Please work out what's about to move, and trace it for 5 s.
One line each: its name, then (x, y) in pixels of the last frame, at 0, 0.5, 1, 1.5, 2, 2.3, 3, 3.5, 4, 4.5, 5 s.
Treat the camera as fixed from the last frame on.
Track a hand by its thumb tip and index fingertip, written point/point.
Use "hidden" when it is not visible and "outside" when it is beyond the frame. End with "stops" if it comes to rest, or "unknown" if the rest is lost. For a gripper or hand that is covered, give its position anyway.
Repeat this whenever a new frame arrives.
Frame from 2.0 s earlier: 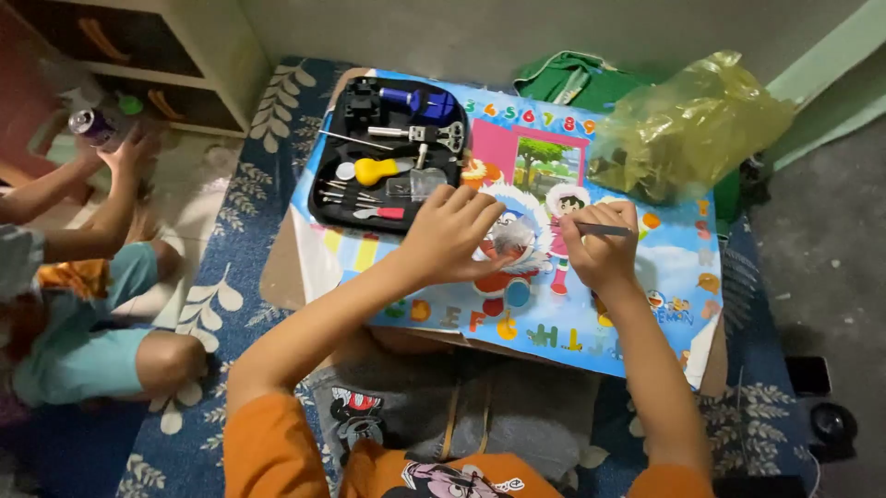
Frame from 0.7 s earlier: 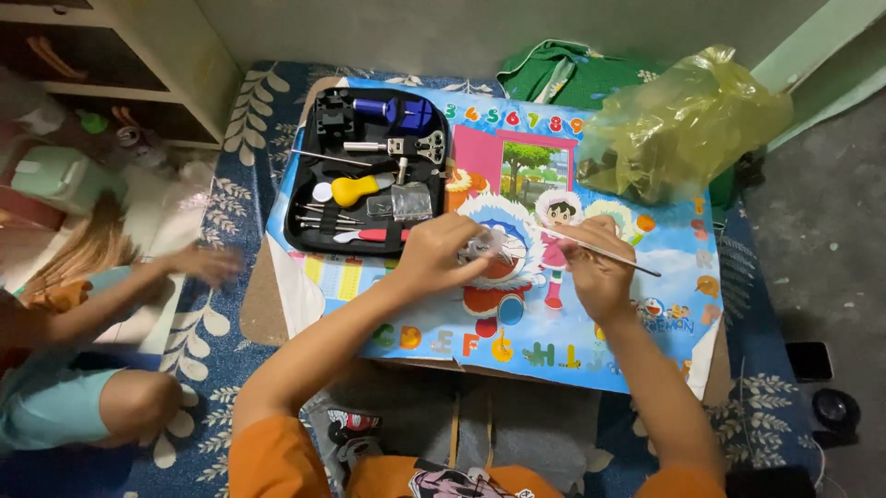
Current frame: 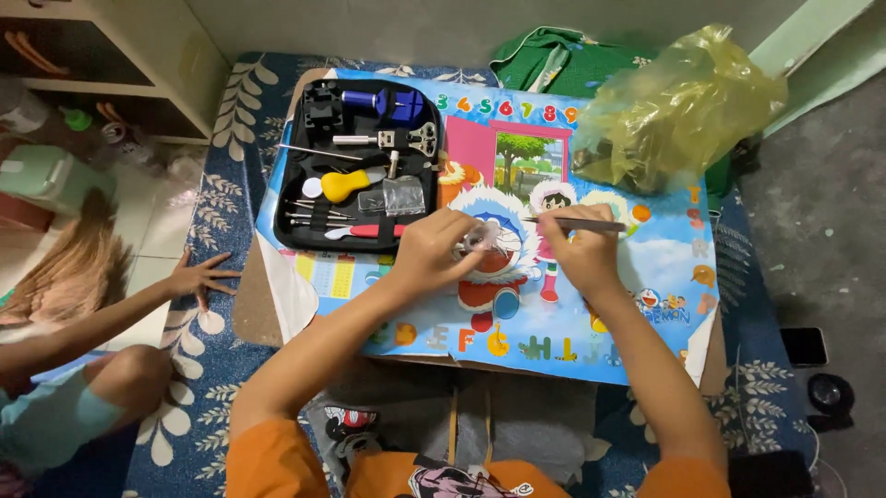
metal tweezers: (579, 223) (548, 207) (553, 199) (546, 187) (535, 176) (580, 206) (583, 200) (537, 223) (533, 226) (528, 229) (536, 220)
right hand: (540, 216)/(544, 222) (519, 208)/(534, 230) (518, 207)/(540, 238) (522, 196)/(531, 230) (509, 196)/(530, 224) (549, 198)/(538, 236) (550, 196)/(541, 231) (506, 224)/(523, 235) (500, 220)/(531, 243) (504, 224)/(530, 247) (510, 219)/(531, 247)

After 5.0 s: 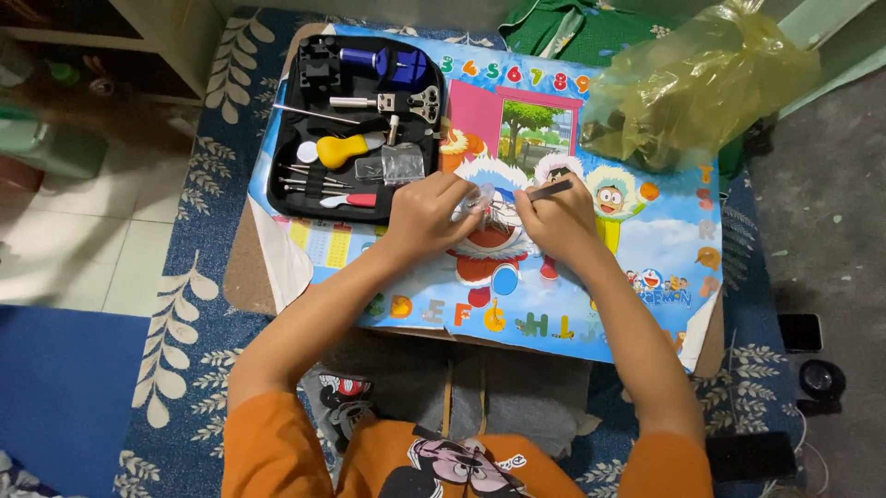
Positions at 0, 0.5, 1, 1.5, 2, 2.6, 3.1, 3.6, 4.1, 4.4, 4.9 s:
metal tweezers: (540, 194) (572, 188) (554, 195) (552, 191) (539, 196) (535, 199) (529, 204) (534, 202) (562, 198) (578, 207) (556, 211)
left hand: (482, 202)/(471, 196) (488, 219)/(477, 207) (492, 222)/(480, 208) (485, 211)/(471, 204) (482, 204)/(464, 199) (482, 204)/(466, 197) (482, 206)/(467, 198) (481, 206)/(467, 199) (483, 213)/(471, 201) (487, 213)/(473, 200) (491, 220)/(477, 204)
right hand: (513, 191)/(533, 221) (539, 180)/(534, 224) (521, 190)/(523, 235) (523, 187)/(533, 213) (510, 195)/(528, 217) (505, 198)/(526, 219) (504, 200)/(525, 219) (505, 198)/(529, 220) (523, 193)/(540, 220) (537, 197)/(539, 228) (520, 203)/(523, 235)

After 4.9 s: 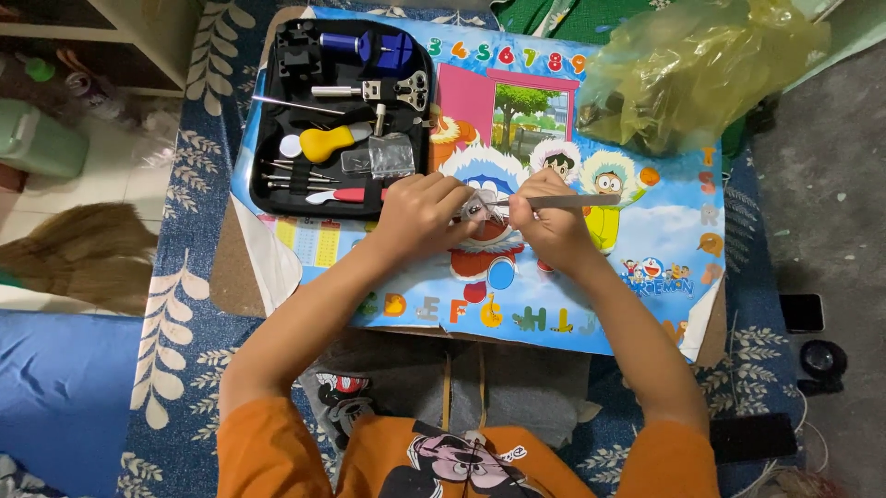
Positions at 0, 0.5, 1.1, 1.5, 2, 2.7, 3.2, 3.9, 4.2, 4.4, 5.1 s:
metal tweezers: (554, 202) (547, 203) (544, 202) (547, 200) (613, 151) (620, 142) (622, 143) (623, 144) (625, 150) (592, 194) (536, 218)
right hand: (516, 195)/(520, 227) (509, 195)/(517, 227) (505, 198)/(516, 227) (502, 196)/(518, 226) (584, 146)/(591, 168) (594, 142)/(594, 169) (595, 142)/(589, 167) (600, 140)/(592, 173) (587, 143)/(573, 171) (550, 178)/(543, 216) (502, 200)/(512, 229)

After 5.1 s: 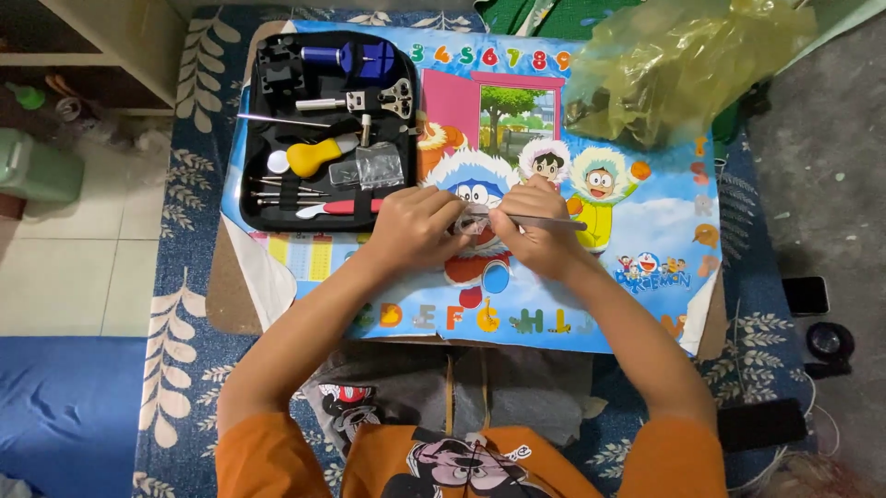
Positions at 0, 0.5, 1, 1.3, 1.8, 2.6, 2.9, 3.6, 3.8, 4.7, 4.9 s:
metal tweezers: (526, 221) (525, 224) (531, 222) (526, 224) (524, 226) (597, 197) (578, 188) (559, 180) (559, 175) (586, 183) (558, 205)
right hand: (491, 206)/(503, 233) (489, 210)/(505, 235) (496, 208)/(516, 239) (491, 210)/(514, 238) (486, 209)/(507, 236) (551, 193)/(566, 220) (547, 184)/(563, 207) (538, 179)/(550, 204) (535, 175)/(551, 207) (536, 182)/(537, 221) (511, 200)/(526, 239)

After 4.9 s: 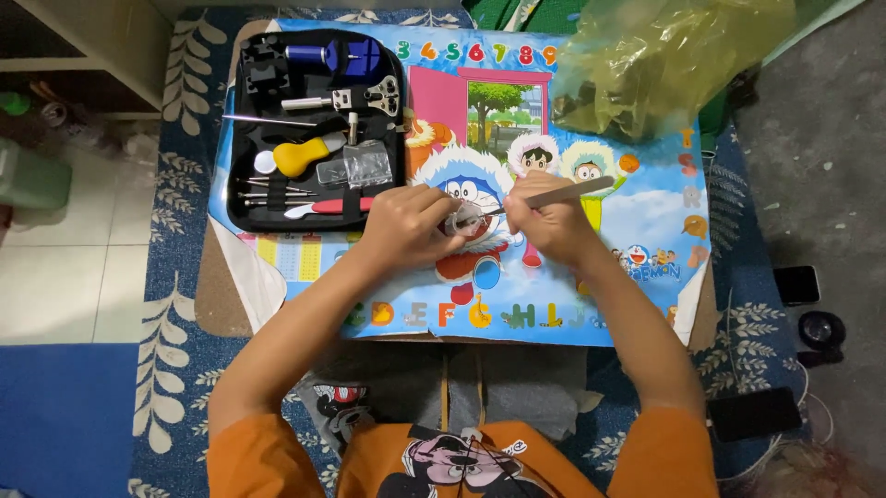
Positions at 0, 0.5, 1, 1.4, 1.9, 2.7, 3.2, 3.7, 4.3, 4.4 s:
metal tweezers: (547, 198) (538, 194) (499, 210) (484, 214) (486, 214) (566, 192) (537, 199) (525, 202) (489, 217) (507, 208)
small clear plastic parts bag: (465, 217) (461, 214) (426, 183) (408, 163) (409, 159) (441, 194) (458, 215) (429, 192) (436, 188) (437, 188)
left hand: (470, 231)/(455, 210) (468, 224)/(453, 211) (434, 182)/(422, 174) (415, 153)/(404, 157) (416, 153)/(403, 157) (447, 193)/(434, 185) (466, 224)/(449, 213) (443, 196)/(436, 192) stops
right hand: (501, 195)/(516, 233) (504, 192)/(530, 217) (467, 210)/(486, 229) (457, 212)/(473, 227) (452, 216)/(481, 234) (534, 181)/(518, 219) (500, 189)/(505, 230) (483, 199)/(511, 230) (466, 212)/(489, 234) (475, 209)/(494, 235)

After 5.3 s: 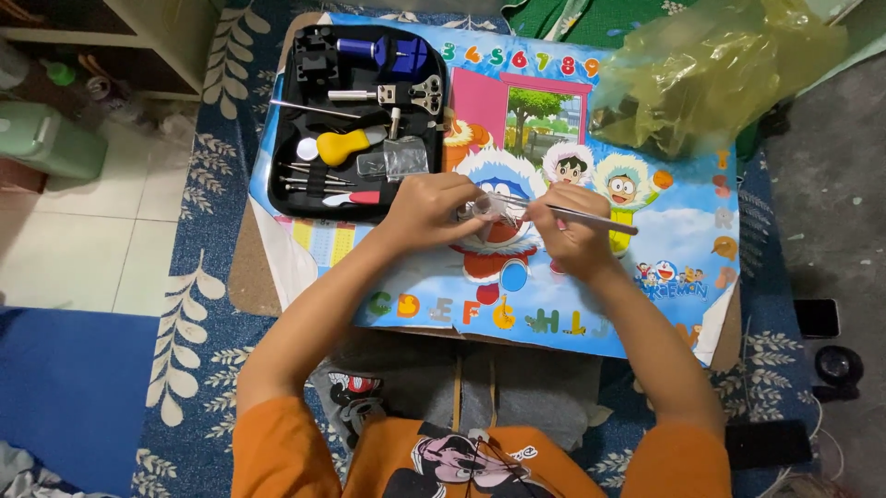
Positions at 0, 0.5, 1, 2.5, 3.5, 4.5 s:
metal tweezers: (565, 213) (556, 202) (538, 212) (552, 188) (590, 184) (490, 258)
left hand: (493, 217)/(482, 204) (491, 213)/(482, 199) (491, 214)/(482, 201) (497, 232)/(480, 218) (491, 207)/(481, 197) (481, 193)/(481, 186)
right hand: (528, 199)/(530, 226) (526, 199)/(552, 222) (517, 209)/(534, 229) (524, 194)/(537, 235) (569, 176)/(576, 222) (462, 261)/(482, 272)

